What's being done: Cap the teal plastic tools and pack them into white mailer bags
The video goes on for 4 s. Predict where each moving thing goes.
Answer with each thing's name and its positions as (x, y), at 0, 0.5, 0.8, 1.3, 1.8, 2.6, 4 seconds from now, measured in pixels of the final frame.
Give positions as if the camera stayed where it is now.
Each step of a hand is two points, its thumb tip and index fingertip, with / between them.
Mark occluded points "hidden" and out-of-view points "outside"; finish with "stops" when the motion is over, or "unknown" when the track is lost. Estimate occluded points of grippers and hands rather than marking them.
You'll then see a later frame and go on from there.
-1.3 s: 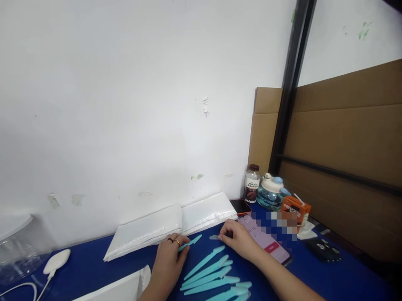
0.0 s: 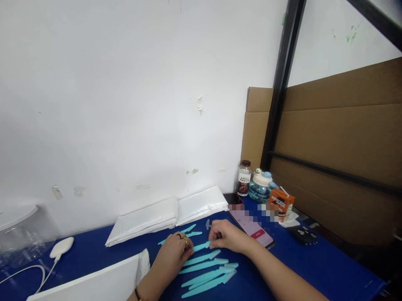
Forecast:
teal plastic eyebrow razor: (197, 248) (188, 236) hidden hidden hidden hidden hidden
teal plastic eyebrow razor: (201, 258) (201, 258) (198, 257) (194, 249) (193, 250) (190, 241) hidden
teal plastic eyebrow razor: (203, 266) (203, 266) (203, 266) (203, 266) (203, 266) (203, 266) (190, 241)
left hand: (192, 249)/(192, 252) (189, 247)/(189, 245) (193, 257)/(191, 256) (186, 252)/(187, 253) (186, 252)/(186, 253) (185, 242)/(190, 230) (183, 243)/(183, 243)
right hand: (210, 249)/(210, 244) (214, 255)/(213, 249) (211, 254)/(211, 248) (210, 247)/(210, 244) (208, 250)/(210, 246) (212, 226)/(205, 214) (206, 239)/(207, 237)

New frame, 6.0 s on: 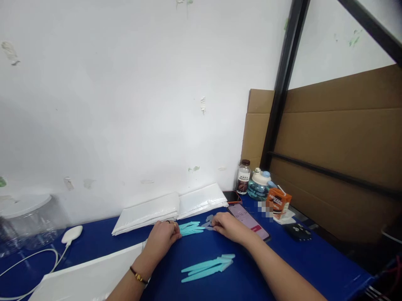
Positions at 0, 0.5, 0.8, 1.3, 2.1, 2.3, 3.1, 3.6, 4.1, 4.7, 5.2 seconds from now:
teal plastic eyebrow razor: (203, 265) (203, 259) (198, 246) (192, 237) hidden hidden hidden hidden hidden hidden hidden
teal plastic eyebrow razor: hidden hidden (204, 253) (204, 253) (192, 237) hidden hidden hidden hidden hidden hidden
teal plastic eyebrow razor: (206, 273) (206, 273) (206, 273) (206, 273) (206, 273) (202, 269) (197, 241) (195, 239) stops
small translucent blade cap: hidden (223, 265) (223, 265) (223, 265) (223, 265) (220, 263) (215, 229) (214, 223) (211, 223) (212, 222) (208, 231)
left hand: (179, 233)/(177, 235) (201, 262)/(197, 258) (193, 244)/(191, 247) (187, 237)/(187, 235) (190, 243)/(188, 240) (203, 289)/(199, 266) (195, 244)/(194, 248) (194, 241)/(192, 244) stops
right hand: (218, 227)/(216, 230) (220, 261)/(220, 256) (215, 244)/(215, 243) (223, 251)/(222, 243) (223, 259)/(221, 249) (226, 270)/(221, 261) (221, 234)/(216, 234) (217, 224)/(215, 226) (213, 223)/(213, 222) (214, 221)/(213, 219) (210, 231)/(210, 229)

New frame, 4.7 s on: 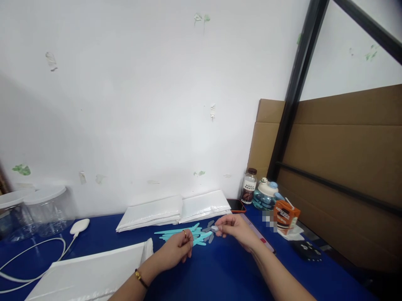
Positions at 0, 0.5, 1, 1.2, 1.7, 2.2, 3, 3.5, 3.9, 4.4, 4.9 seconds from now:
teal plastic eyebrow razor: hidden hidden hidden hidden hidden hidden (195, 231) (196, 232) (198, 242) (195, 262) (195, 262)
teal plastic eyebrow razor: (195, 242) (197, 243) (200, 276) stops
small translucent blade cap: (215, 228) (211, 237) (216, 268) stops
small translucent blade cap: hidden hidden hidden hidden hidden hidden (211, 223) (210, 224) (207, 237) (211, 262) (211, 262)
left hand: (195, 243)/(192, 246) (195, 244)/(193, 247) (201, 280)/(200, 281) (198, 270)/(198, 265) (190, 247)/(194, 240) (189, 243)/(191, 244) (196, 232)/(194, 234) (196, 234)/(195, 235) (198, 243)/(198, 245) (187, 242)/(189, 237) (184, 238)/(185, 239)
right hand: (218, 228)/(216, 226) (213, 237)/(212, 236) (222, 272)/(219, 268) (216, 257)/(215, 258) (217, 243)/(214, 242) (222, 242)/(218, 241) (215, 221)/(215, 220) (215, 223)/(215, 221) (210, 233)/(209, 233) (222, 234)/(220, 234) (213, 230)/(214, 234)

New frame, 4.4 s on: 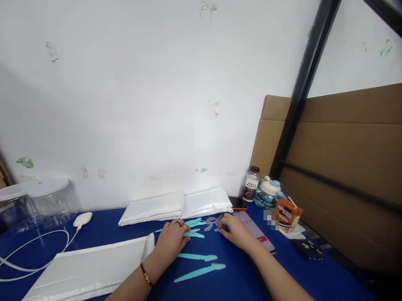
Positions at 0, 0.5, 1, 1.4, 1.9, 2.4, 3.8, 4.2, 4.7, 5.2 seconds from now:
teal plastic eyebrow razor: hidden hidden (190, 227) (194, 233) (195, 272) stops
small translucent blade cap: hidden (212, 227) (208, 223) (203, 231) (208, 247) stops
left hand: (188, 237)/(190, 233) (185, 234)/(186, 235) (190, 227)/(191, 231) (195, 233)/(197, 230) (191, 240)/(193, 236) (187, 229)/(186, 236) (198, 236)/(196, 247) (183, 232)/(186, 230) (181, 228)/(181, 232) (185, 231)/(186, 232)
right hand: (223, 230)/(221, 231) (214, 227)/(215, 231) (215, 223)/(211, 225) (209, 231)/(205, 233) (215, 231)/(209, 228) (214, 230)/(212, 234) (208, 240)/(208, 238) (224, 226)/(221, 226) (227, 229)/(221, 228) (222, 232)/(218, 232)

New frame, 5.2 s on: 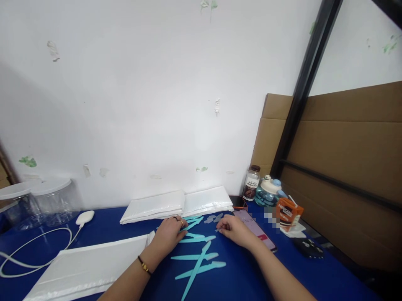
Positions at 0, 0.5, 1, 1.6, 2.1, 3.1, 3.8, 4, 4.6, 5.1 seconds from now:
teal plastic eyebrow razor: hidden hidden hidden hidden hidden hidden hidden (191, 226) (193, 226) (195, 238)
teal plastic eyebrow razor: hidden (190, 232) (195, 235) (199, 245) (199, 245) hidden hidden hidden hidden hidden
left hand: (185, 230)/(187, 230) (189, 230)/(186, 237) (190, 231)/(189, 238) (191, 247)/(192, 243) (189, 239)/(189, 245) (196, 239)/(197, 243) (180, 225)/(180, 230) (183, 224)/(183, 230) (188, 221)/(186, 232) (191, 227)/(189, 237)
right hand: (222, 230)/(218, 230) (220, 228)/(215, 231) (212, 233)/(210, 235) (218, 224)/(208, 224) (218, 232)/(218, 232) (208, 244)/(207, 242) (225, 224)/(221, 227) (222, 225)/(219, 227) (217, 220)/(214, 221) (212, 238)/(209, 239)

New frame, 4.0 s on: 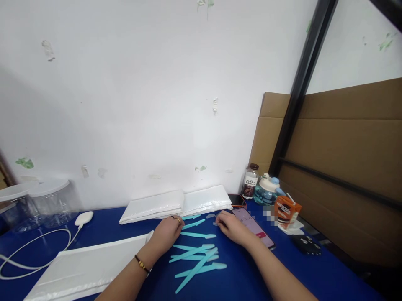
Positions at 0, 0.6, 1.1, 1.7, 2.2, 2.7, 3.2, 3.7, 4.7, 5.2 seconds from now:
teal plastic eyebrow razor: hidden hidden hidden hidden hidden hidden hidden (186, 222) (194, 230) hidden
teal plastic eyebrow razor: hidden hidden hidden (187, 220) (183, 219) (191, 223) (196, 233) (196, 233) (196, 233) hidden
teal plastic eyebrow razor: (190, 225) (192, 225) (194, 237) (196, 243) (196, 243) (196, 243) (196, 243) (196, 243) (196, 243) hidden
teal plastic eyebrow razor: (202, 269) (202, 269) (202, 269) (202, 269) (202, 269) (202, 269) (202, 269) (202, 269) (202, 269) (204, 261)
left hand: (182, 224)/(183, 229) (187, 221)/(185, 231) (190, 226)/(189, 236) (173, 224)/(173, 227) (177, 222)/(179, 223) (184, 224)/(185, 227) (189, 230)/(190, 229) (181, 227)/(184, 227) (190, 227)/(192, 234) (201, 267)/(199, 240)
right hand: (221, 224)/(218, 226) (216, 219)/(212, 220) (211, 237)/(208, 238) (223, 222)/(221, 223) (216, 219)/(218, 221) (211, 222)/(210, 220) (214, 225)/(210, 223) (217, 222)/(213, 225) (209, 227)/(205, 232) (214, 222)/(210, 221)

